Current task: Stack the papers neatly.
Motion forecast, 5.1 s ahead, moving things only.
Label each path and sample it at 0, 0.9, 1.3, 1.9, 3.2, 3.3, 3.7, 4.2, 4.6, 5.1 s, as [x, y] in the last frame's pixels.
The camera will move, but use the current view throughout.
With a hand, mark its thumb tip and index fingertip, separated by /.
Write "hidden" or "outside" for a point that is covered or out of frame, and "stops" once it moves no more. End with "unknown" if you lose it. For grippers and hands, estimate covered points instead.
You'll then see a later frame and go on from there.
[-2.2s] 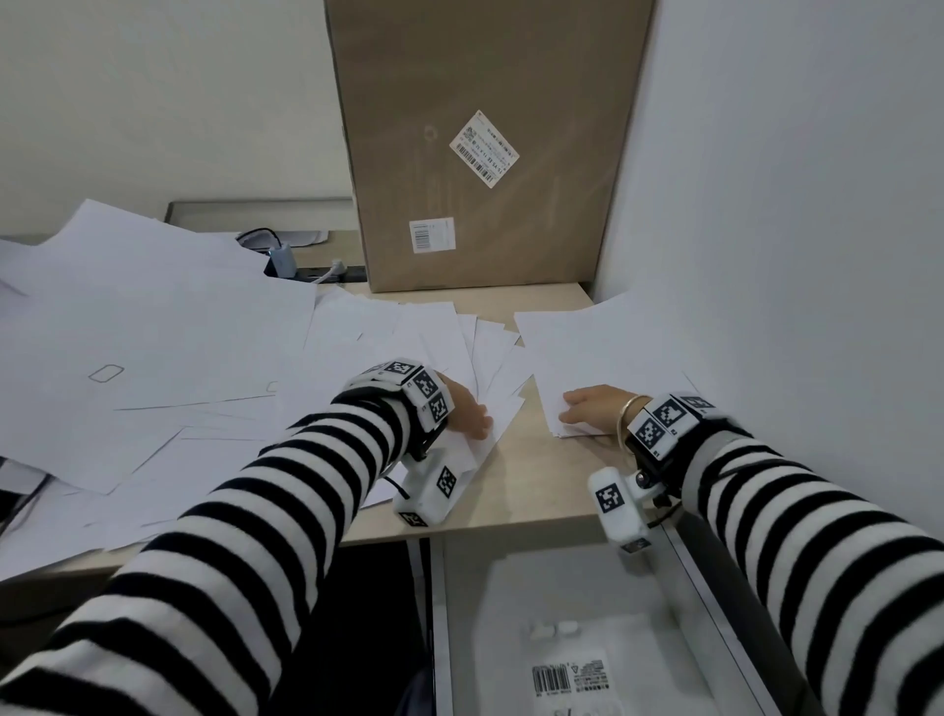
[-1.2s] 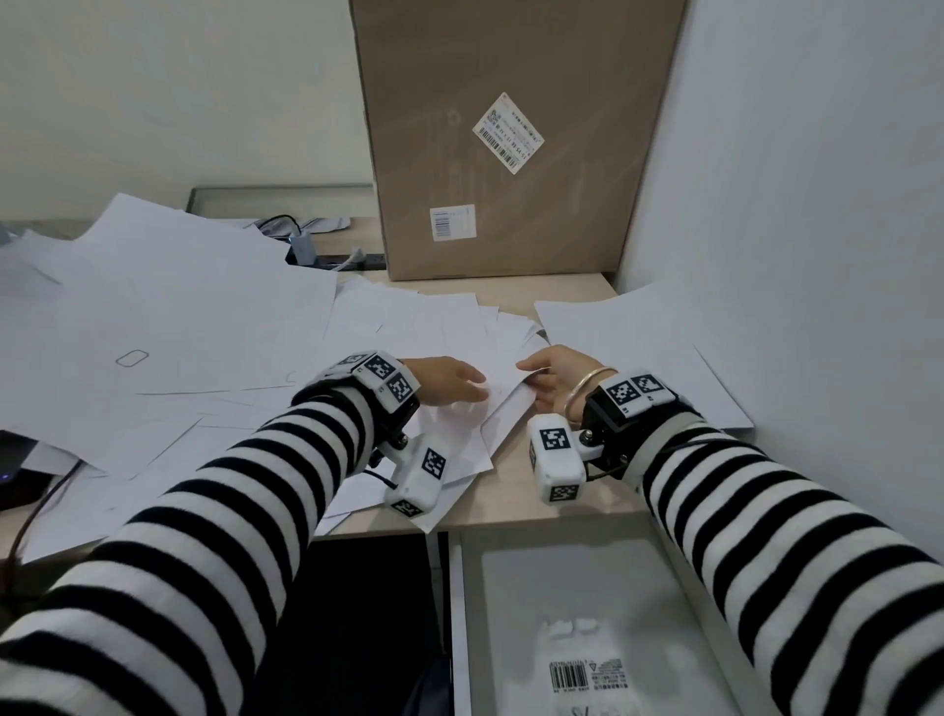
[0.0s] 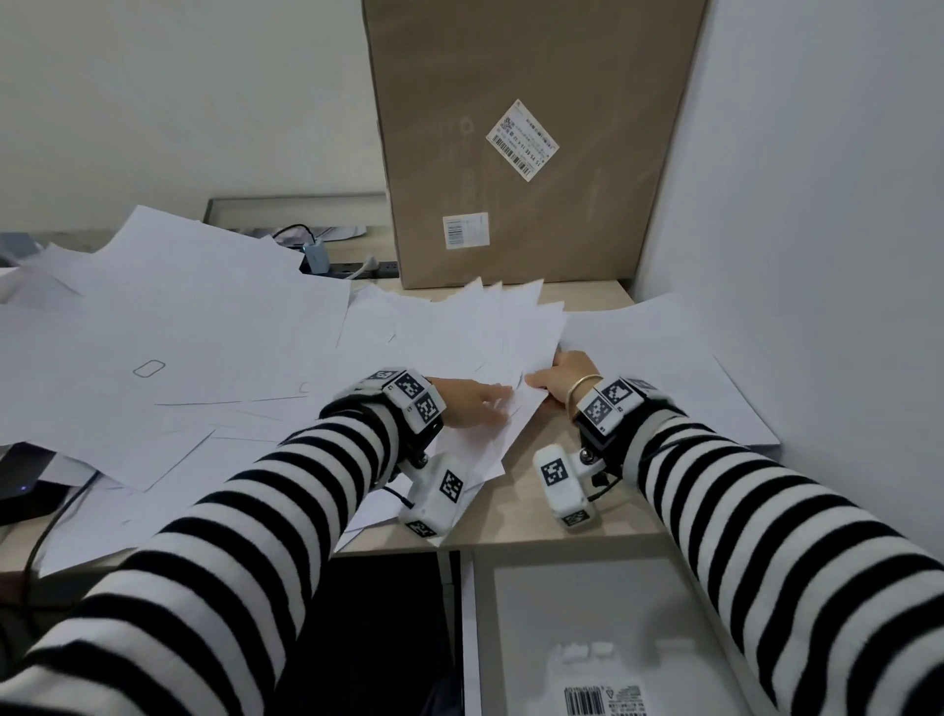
bunch of white paper sheets: [479, 369] [506, 378] [524, 375] [553, 368] [590, 323] [622, 313] [701, 295] [756, 274] [704, 258] [641, 299]
left hand: [504, 417]/[504, 392] [529, 404]/[516, 376] [501, 410]/[483, 393] [546, 421]/[550, 361] [462, 415]/[477, 374] [459, 410]/[470, 376] [508, 422]/[516, 392] [565, 435]/[532, 417] [482, 331]/[500, 363] [462, 288]/[516, 326]
right hand: [527, 383]/[533, 381] [555, 381]/[546, 381] [570, 360]/[564, 364] [596, 353]/[587, 358] [677, 348]/[661, 320] [711, 342]/[703, 312] [764, 350]/[760, 326] [816, 335]/[817, 322] [753, 341]/[763, 327] [715, 357]/[719, 339]

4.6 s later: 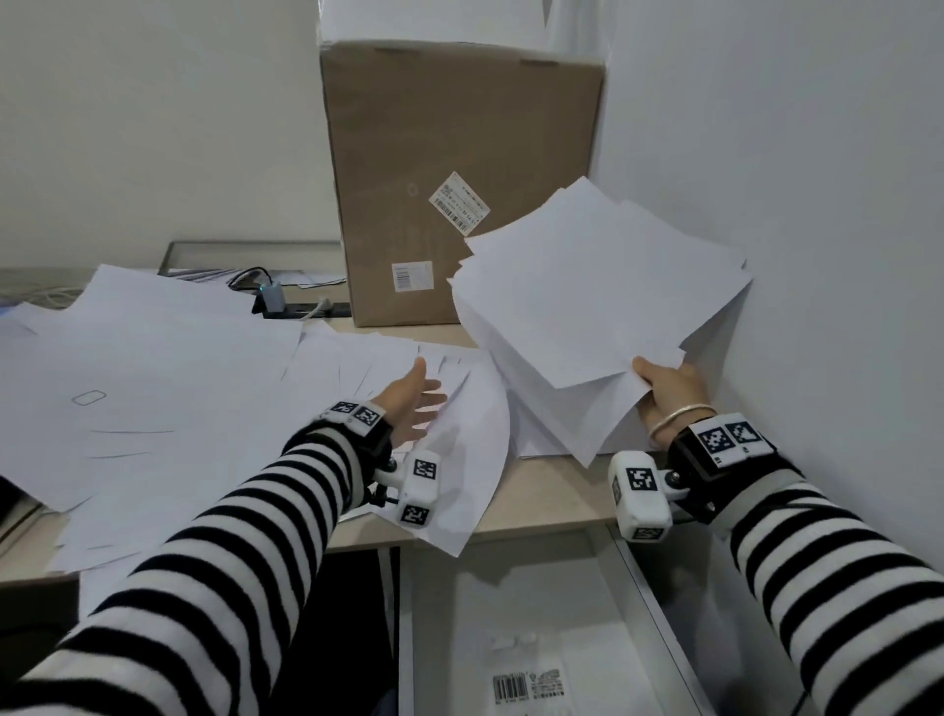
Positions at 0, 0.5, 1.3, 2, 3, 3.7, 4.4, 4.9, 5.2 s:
bunch of white paper sheets: [593, 298] [548, 330] [486, 381] [443, 413] [499, 425] [510, 445] [460, 425] [487, 384] [493, 378]
left hand: [420, 357]/[438, 386] [402, 319]/[449, 352] [426, 417]/[424, 396] [268, 360]/[268, 374] [440, 396]/[430, 397] [464, 415]/[453, 417] [354, 412]/[342, 413] [325, 417]/[321, 421] [368, 377]/[385, 395]
right hand: [631, 362]/[638, 351] [605, 375]/[607, 361] [568, 417]/[571, 406] [595, 444]/[594, 432] [582, 434]/[576, 423] [580, 432]/[574, 421] [557, 461]/[561, 455] [607, 418]/[611, 409] [570, 426]/[569, 415]

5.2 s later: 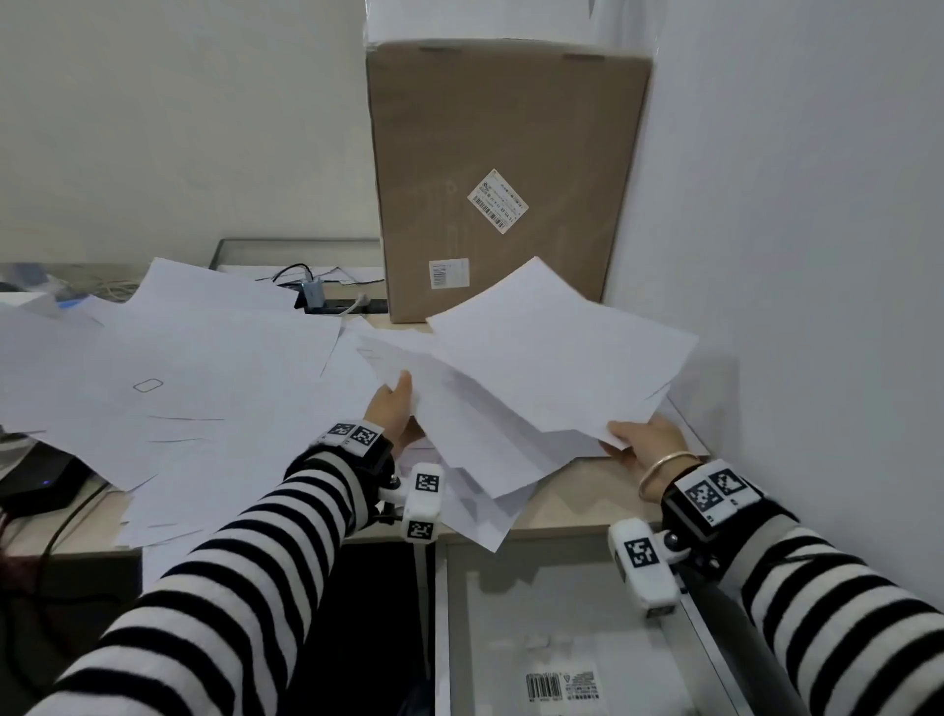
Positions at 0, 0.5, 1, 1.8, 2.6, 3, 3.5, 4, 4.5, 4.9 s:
bunch of white paper sheets: [531, 376] [479, 403] [493, 426] [557, 375] [553, 354] [556, 371] [539, 378] [546, 378] [546, 368] [658, 358]
left hand: [407, 373]/[422, 391] [444, 392]/[428, 395] [449, 425]/[447, 427] [432, 374]/[386, 368] [477, 359]/[461, 355] [473, 385]/[468, 373] [468, 379]/[461, 370] [479, 379]/[468, 366] [471, 392]/[454, 388] [448, 395]/[446, 389]
right hand: [609, 427]/[609, 416] [569, 430]/[573, 441] [547, 457]/[545, 450] [622, 416]/[629, 405] [611, 391]/[615, 383] [616, 402]/[618, 396] [608, 401]/[615, 398] [593, 408]/[602, 395] [621, 418]/[618, 413] [679, 435]/[694, 448]

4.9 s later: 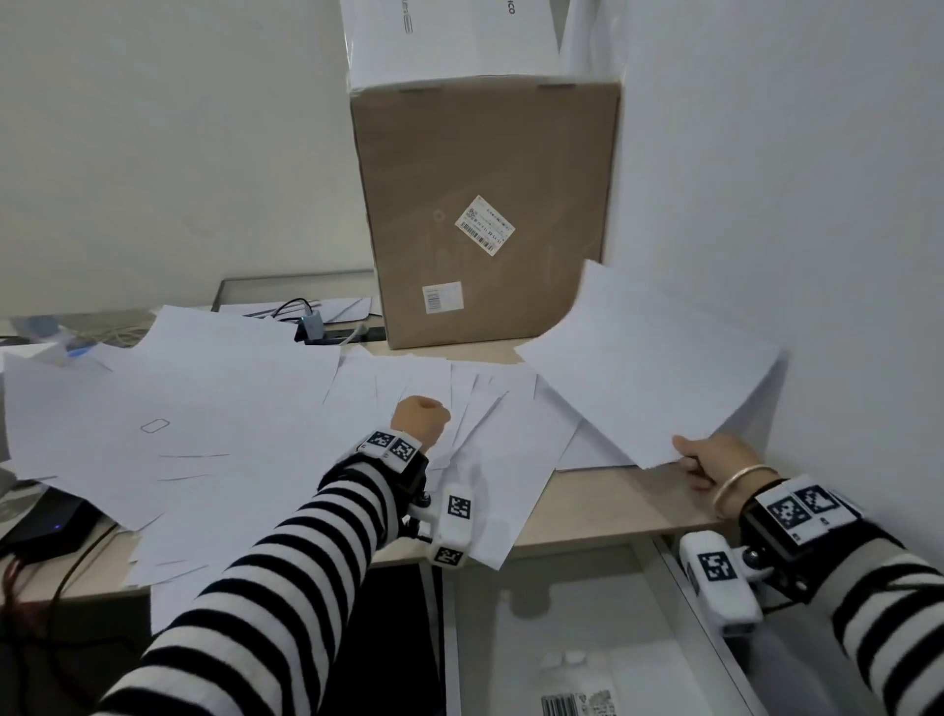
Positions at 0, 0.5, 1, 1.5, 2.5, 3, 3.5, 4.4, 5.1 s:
bunch of white paper sheets: [649, 366] [644, 352] [588, 393] stops
bunch of white paper sheets: [494, 443] [494, 443] [483, 434] [474, 430] [482, 426] [470, 421] [458, 411] [456, 396] [455, 411]
left hand: [445, 416]/[444, 411] [480, 423]/[487, 425] [551, 495]/[524, 441] [496, 501]/[483, 453] [557, 404]/[530, 382] [522, 471]/[506, 421] [473, 450]/[453, 426] [464, 408]/[480, 357] [472, 408]/[470, 418]
right hand: [676, 441]/[691, 453] [644, 412]/[638, 411] [627, 432]/[624, 433] [582, 440]/[571, 426] [614, 418]/[610, 408] [558, 450]/[559, 431] [548, 428]/[550, 425] [554, 436]/[555, 427] [497, 382]/[508, 403]

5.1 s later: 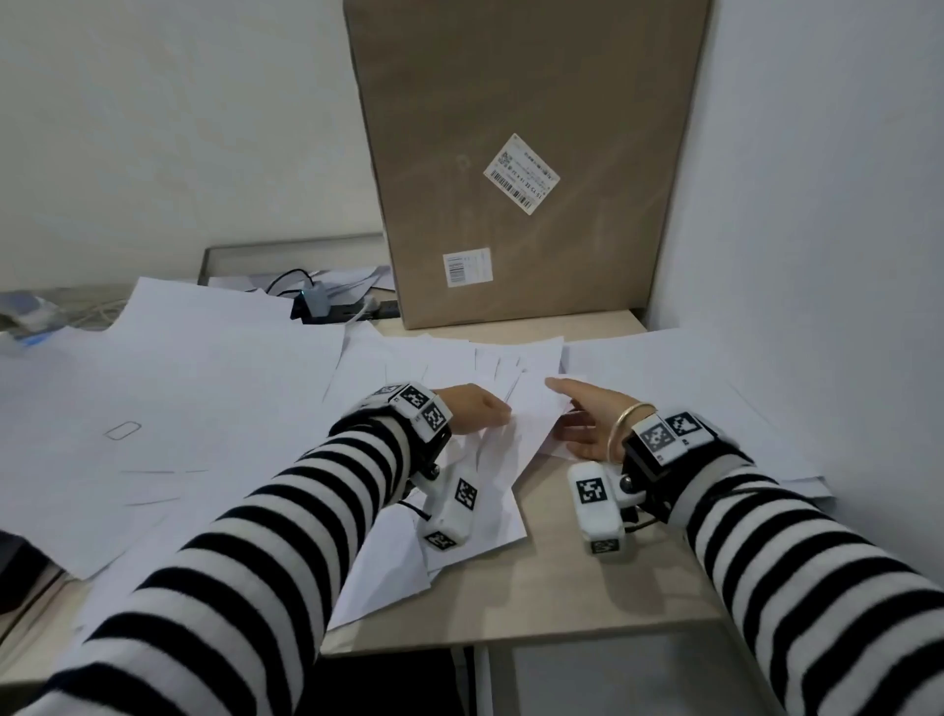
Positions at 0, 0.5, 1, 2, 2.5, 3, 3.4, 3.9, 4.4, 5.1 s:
bunch of white paper sheets: [487, 421] [487, 393] [605, 324] [542, 381] [533, 453] [559, 372] [537, 398] [538, 444] [552, 400] [528, 429]
left hand: [509, 418]/[505, 429] [494, 459]/[489, 411] [502, 400]/[492, 386] [445, 421]/[443, 407] [442, 484]/[431, 484] [447, 420]/[393, 415] [443, 436]/[458, 415] [402, 478]/[411, 464] [384, 437]/[374, 456] [430, 414]/[430, 412]
right hand: [540, 384]/[554, 409] [564, 418]/[555, 407] [708, 345]/[685, 366] [672, 423]/[678, 413] [644, 455]/[650, 464] [695, 429]/[689, 411] [677, 449]/[666, 438] [753, 410]/[753, 415] [773, 390]/[788, 407] [656, 417]/[675, 389]

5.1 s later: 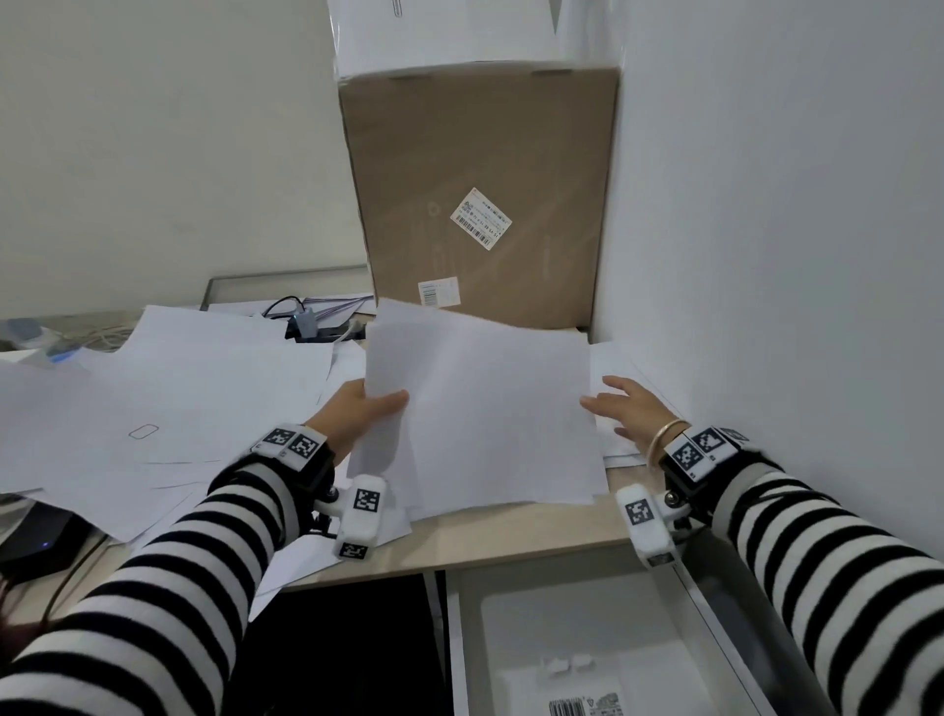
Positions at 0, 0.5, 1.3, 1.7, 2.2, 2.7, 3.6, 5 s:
bunch of white paper sheets: [487, 413] [493, 407] [627, 354] [617, 390] [609, 394] stops
bunch of white paper sheets: hidden hidden [424, 422] [424, 422] [420, 419] [409, 424] [378, 445] [408, 439]
left hand: [410, 399]/[410, 399] [426, 420]/[417, 417] [441, 403]/[444, 396] [451, 426]/[455, 423] [442, 427]/[448, 424] [393, 430]/[397, 421] [322, 455]/[293, 442] [453, 423]/[446, 398]
right hand: [580, 398]/[597, 380] [573, 413]/[564, 410] [645, 396]/[640, 398] [636, 400]/[629, 414] [598, 415]/[611, 414] [487, 429]/[502, 416] [461, 441]/[480, 424] [463, 373]/[466, 378]

